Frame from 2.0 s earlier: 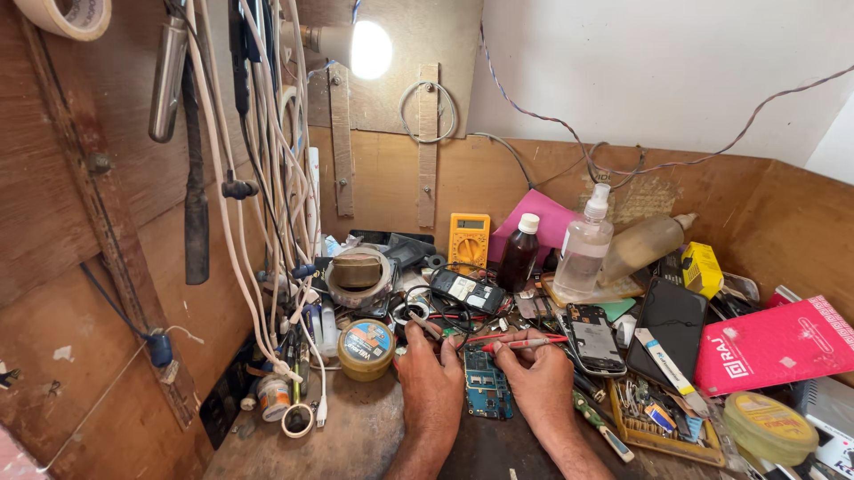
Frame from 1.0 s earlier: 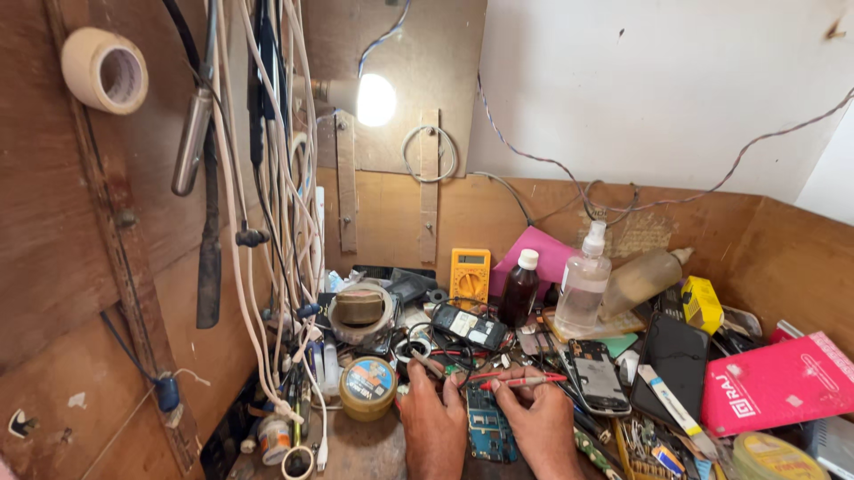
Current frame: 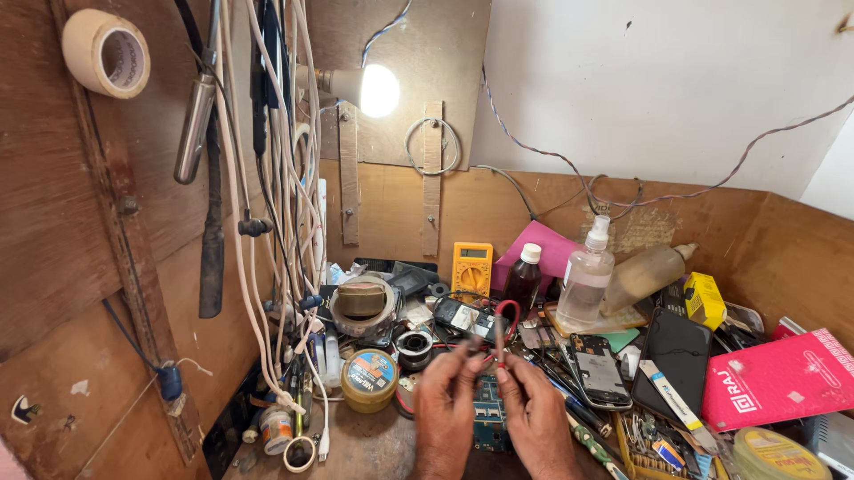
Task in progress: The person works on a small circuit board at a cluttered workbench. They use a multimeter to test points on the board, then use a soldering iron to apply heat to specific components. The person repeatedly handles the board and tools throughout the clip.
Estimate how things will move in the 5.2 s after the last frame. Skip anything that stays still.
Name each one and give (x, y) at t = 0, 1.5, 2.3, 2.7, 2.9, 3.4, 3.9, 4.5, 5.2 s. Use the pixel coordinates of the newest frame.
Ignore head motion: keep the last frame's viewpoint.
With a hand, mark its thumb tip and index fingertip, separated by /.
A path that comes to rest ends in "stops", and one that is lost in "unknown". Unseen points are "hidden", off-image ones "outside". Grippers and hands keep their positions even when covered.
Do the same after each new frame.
red multimeter probe: (499, 340) (426, 356) stops
black and grey multimeter probe: (467, 349) (530, 356) (526, 362) (529, 363) (529, 368) stops
left hand: (477, 359)/(477, 342) (449, 371)/(432, 360) (457, 374)/(438, 363) (456, 376)/(436, 364) (455, 375)/(430, 363) (455, 374)/(430, 363) (455, 374)/(433, 363) (455, 378)/(432, 367) (455, 379)/(434, 370)

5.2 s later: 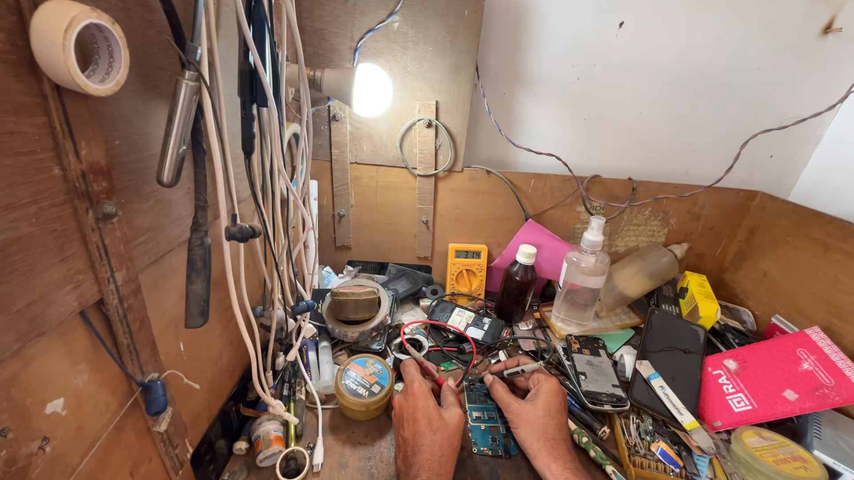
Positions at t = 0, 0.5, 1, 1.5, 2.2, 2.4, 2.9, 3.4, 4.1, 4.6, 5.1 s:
blue-green phone circuit board: (488, 420) (488, 420) (488, 420) (488, 420) (488, 420) (488, 420) (488, 420) (488, 420) (485, 411) (483, 383) (487, 377)
red multimeter probe: (424, 364) (424, 363) (426, 362) (427, 365) (424, 363) (428, 360) (436, 351) (415, 320) stops
left hand: (451, 382)/(429, 374) (449, 382)/(427, 371) (451, 385)/(428, 373) (451, 381)/(429, 371) (450, 380)/(430, 371) (453, 376)/(435, 367) (472, 359)/(458, 365) (437, 324)/(401, 295) (500, 425)/(459, 392) (481, 386)/(480, 361) (493, 385)/(484, 347)
right hand: (489, 379)/(492, 374) (492, 376)/(497, 373) (493, 378)/(497, 375) (493, 378)/(496, 374) (494, 377)/(497, 374) (504, 365)/(514, 352) (487, 393)/(480, 369) (518, 361)/(520, 362) (552, 354)/(549, 357) (515, 367)/(513, 355) (518, 371)/(518, 360)

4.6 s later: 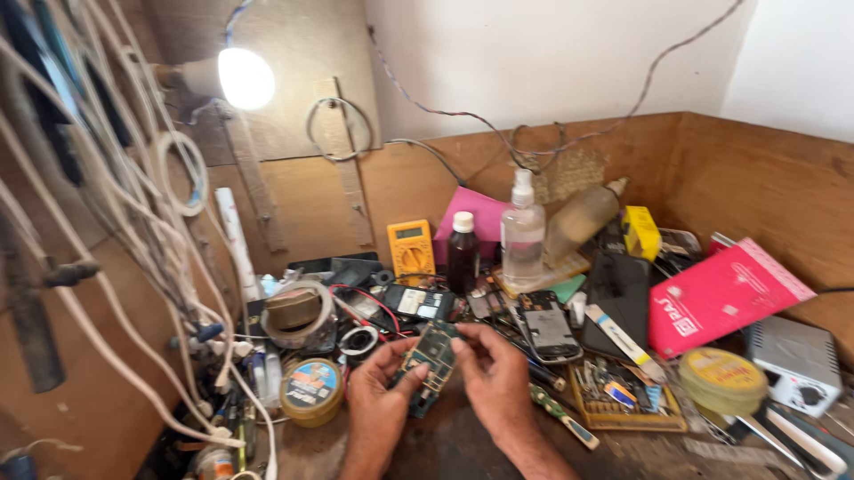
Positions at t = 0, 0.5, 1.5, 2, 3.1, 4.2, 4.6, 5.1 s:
blue-green phone circuit board: (427, 365) (428, 359) (448, 371) (448, 373) hidden (460, 372) (446, 369) (439, 364)
purple-handled soldering iron: outside outside outside outside (500, 346) (524, 323) (523, 358) (525, 357)
left hand: (427, 369)/(423, 344) (433, 366)/(420, 330) (452, 390)/(434, 347) (453, 386)/(432, 349) (469, 338)/(473, 343) (467, 389)/(446, 350) (449, 386)/(427, 343) (438, 382)/(428, 336)
right hand: (457, 343)/(455, 330) (460, 346)/(460, 334) (812, 375)/(849, 367) outside (530, 424)/(538, 393) (521, 313)/(508, 303) (500, 349)/(498, 344) (500, 347)/(498, 334)

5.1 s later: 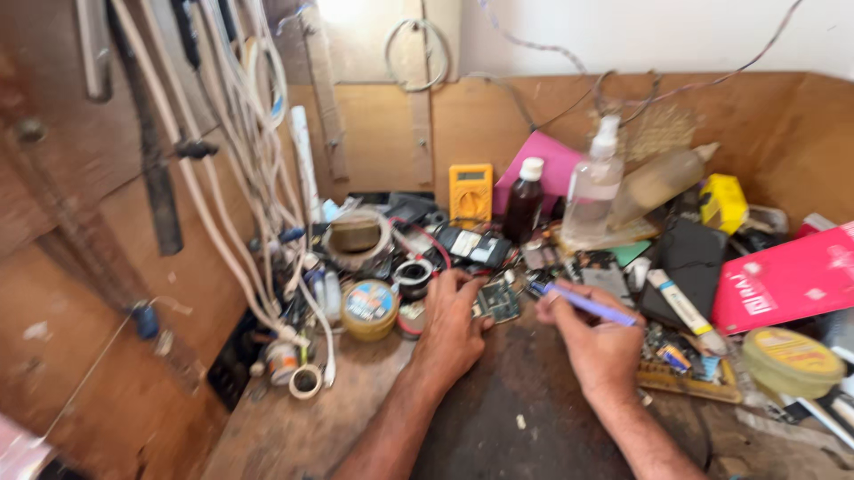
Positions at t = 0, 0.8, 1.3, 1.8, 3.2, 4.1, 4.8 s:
blue-green phone circuit board: (491, 304) (497, 301) (492, 301) (489, 299) (490, 292) (494, 282) (493, 279)
purple-handled soldering iron: (587, 305) (587, 310) (590, 312) (585, 317) (605, 315) (611, 318) (585, 320)
left hand: (487, 321)/(484, 276) (498, 324)/(486, 279) (489, 318)/(485, 278) (486, 315)/(485, 274) (510, 316)/(494, 266) (510, 302)/(485, 253) (504, 302)/(483, 249)
right hand: (558, 295)/(556, 283) (548, 292)/(555, 285) (557, 297)/(554, 285) (548, 306)/(547, 299) (569, 295)/(568, 287) (574, 294)/(577, 283) (548, 301)/(555, 286)

